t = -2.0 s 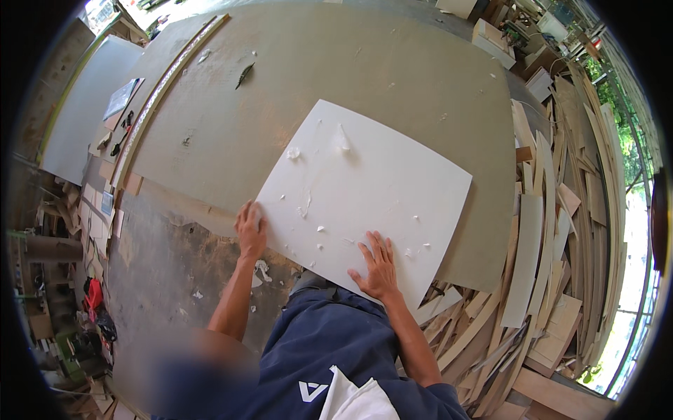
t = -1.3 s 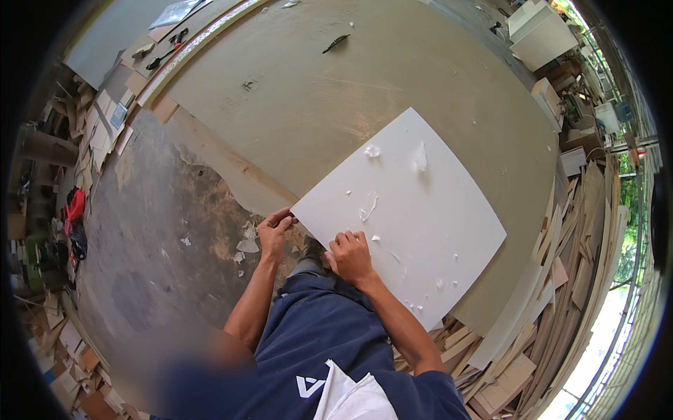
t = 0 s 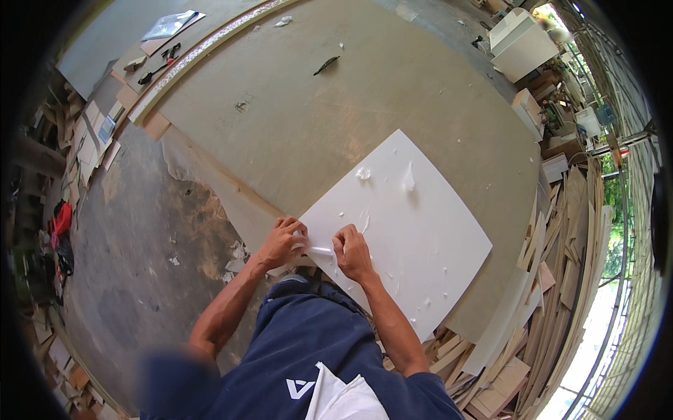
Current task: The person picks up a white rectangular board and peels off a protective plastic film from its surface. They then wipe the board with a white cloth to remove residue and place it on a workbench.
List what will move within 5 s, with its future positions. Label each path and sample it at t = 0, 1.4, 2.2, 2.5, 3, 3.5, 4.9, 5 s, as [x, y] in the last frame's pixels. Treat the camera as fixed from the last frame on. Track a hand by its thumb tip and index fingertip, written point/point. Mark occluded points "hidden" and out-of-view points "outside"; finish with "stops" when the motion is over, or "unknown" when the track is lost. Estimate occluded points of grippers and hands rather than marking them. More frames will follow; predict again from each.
white protective plastic film: [389, 231] [381, 214] [399, 197] [414, 205] [410, 212] [349, 200] [418, 282] [415, 285]
left hand: [304, 251]/[309, 243] [373, 194]/[382, 189] [407, 259]/[414, 255] [387, 234]/[391, 221] [436, 228]/[426, 191] [425, 201]/[422, 201] [373, 293]/[392, 266] [382, 300]/[415, 269]
right hand: [334, 243]/[336, 240] [399, 228]/[394, 230] [403, 187]/[408, 195] [417, 224]/[414, 236] [399, 257]/[392, 265] [395, 297]/[392, 297] [414, 297]/[405, 301] [397, 301]/[389, 306]

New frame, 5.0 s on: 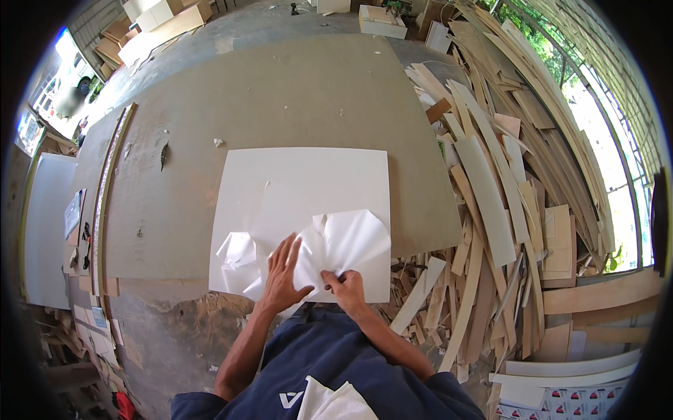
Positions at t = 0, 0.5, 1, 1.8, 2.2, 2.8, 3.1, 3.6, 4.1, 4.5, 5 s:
white protective plastic film: [321, 250] [306, 270] [278, 271] [263, 281] [237, 277] [209, 268] [200, 271] [205, 265] [204, 269] [193, 272] [192, 272]
left hand: [306, 283]/[299, 239] [297, 297]/[301, 282] [263, 294]/[263, 278] [226, 295]/[223, 274] [196, 271]/[194, 260] [158, 266]/[159, 261] [155, 286]/[160, 280] [167, 279]/[168, 274] [163, 284]/[164, 279] [157, 296]/[158, 290] [159, 294]/[160, 288]
right hand: [324, 273]/[326, 282] [351, 283]/[350, 280] [386, 275]/[382, 257] [373, 289]/[375, 277] [350, 287]/[350, 272] [316, 250]/[316, 245] [316, 233]/[317, 232] [314, 201]/[311, 203] [309, 258]/[308, 253] [309, 259]/[310, 258] [288, 232]/[289, 226]

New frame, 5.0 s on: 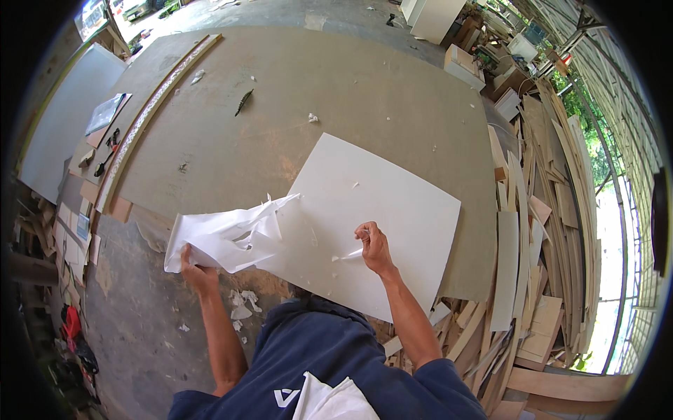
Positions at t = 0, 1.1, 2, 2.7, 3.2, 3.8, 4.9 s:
white protective plastic film: [231, 237] [243, 246] [253, 245] [247, 250] [263, 241] [310, 239] [275, 231]
left hand: [184, 246]/[187, 240] [198, 255]/[198, 249] [210, 249]/[208, 244] [210, 255]/[206, 248] [223, 244]/[220, 237] [308, 262]/[309, 233] [258, 225]/[250, 221]
right hand: [356, 238]/[359, 233] [392, 185]/[392, 186] [363, 198]/[369, 190] [365, 186]/[364, 184] [387, 234]/[386, 227] [330, 271]/[330, 269] [286, 237]/[299, 216]

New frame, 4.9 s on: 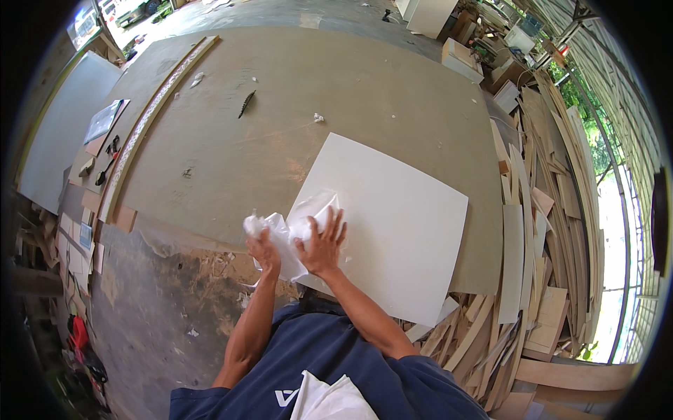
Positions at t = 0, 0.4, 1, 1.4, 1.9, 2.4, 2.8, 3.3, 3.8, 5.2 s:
white protective plastic film: [289, 233] [282, 252] [288, 261] [289, 260] [291, 260] [301, 263] [291, 257] [292, 256] [292, 258] [282, 260]
left hand: [271, 227]/[262, 223] [305, 250]/[285, 220] [292, 250]/[283, 239] [293, 250]/[283, 239] [292, 250]/[284, 238] [306, 256]/[305, 240] [289, 244]/[283, 238] [290, 244]/[284, 238] [292, 247]/[286, 239] [273, 246]/[277, 249]
right hand: [301, 238]/[314, 217] [305, 247]/[297, 235] [342, 215]/[345, 204] [341, 217]/[344, 207] [340, 209]/[340, 209] [325, 246]/[319, 244] [339, 242]/[340, 232] [337, 241]/[338, 236] [334, 239]/[336, 239] [328, 245]/[329, 240]

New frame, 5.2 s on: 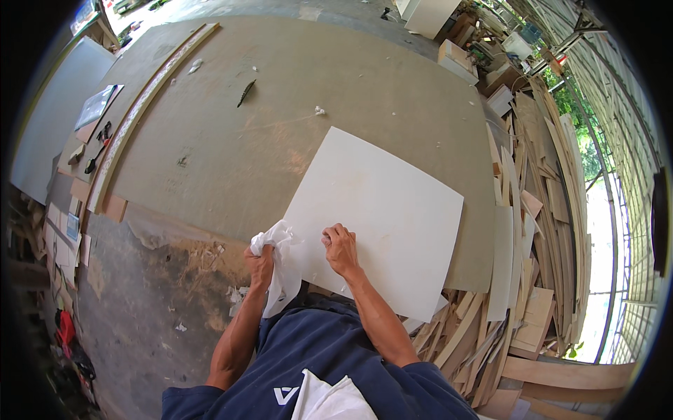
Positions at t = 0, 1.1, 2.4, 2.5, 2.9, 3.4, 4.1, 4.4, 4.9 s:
white protective plastic film: [278, 255] [249, 255] [269, 292] [270, 292] [269, 298] [290, 298] [404, 269] [421, 266] [437, 276]
left hand: [269, 241]/[273, 243] [237, 241]/[240, 238] [254, 282]/[258, 278] [255, 282]/[258, 278] [254, 289]/[258, 285] [280, 283]/[281, 279] [406, 277]/[403, 268] [419, 254]/[425, 264] [445, 263]/[444, 264]
right hand: [325, 240]/[325, 235] [321, 288]/[316, 282] [346, 269]/[346, 265] [344, 269]/[345, 265] [343, 302]/[344, 299] [364, 265]/[363, 264] [418, 263]/[413, 273] [422, 268]/[413, 271] [450, 277]/[445, 259]

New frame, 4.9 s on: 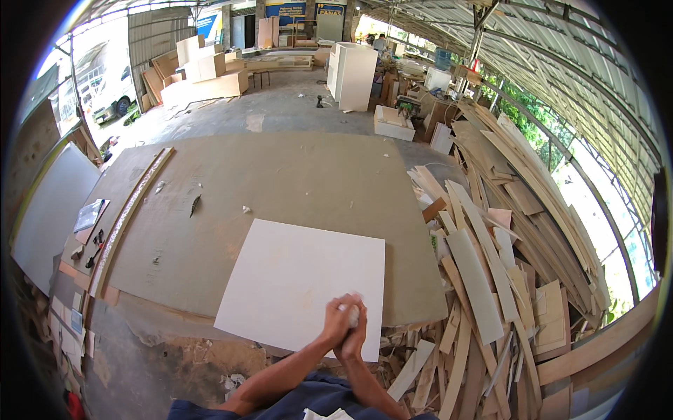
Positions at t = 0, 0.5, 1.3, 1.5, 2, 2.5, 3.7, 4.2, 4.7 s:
white protective plastic film: [351, 311] [361, 318] [383, 326] [414, 330] hidden hidden hidden hidden hidden
left hand: [353, 297]/[357, 299] [335, 289]/[358, 289] [343, 324]/[333, 305] [362, 363]/[369, 342] [281, 324]/[269, 303] [191, 343]/[183, 348] [262, 326]/[260, 311] [262, 326]/[259, 311] [308, 343]/[309, 322]
right hand: [362, 308]/[358, 295] [359, 311]/[372, 292] [383, 324]/[382, 339] [413, 323]/[412, 335] [401, 286]/[417, 273] [287, 344]/[291, 320] [322, 363]/[328, 355] [321, 359]/[328, 355] [306, 354]/[313, 330]

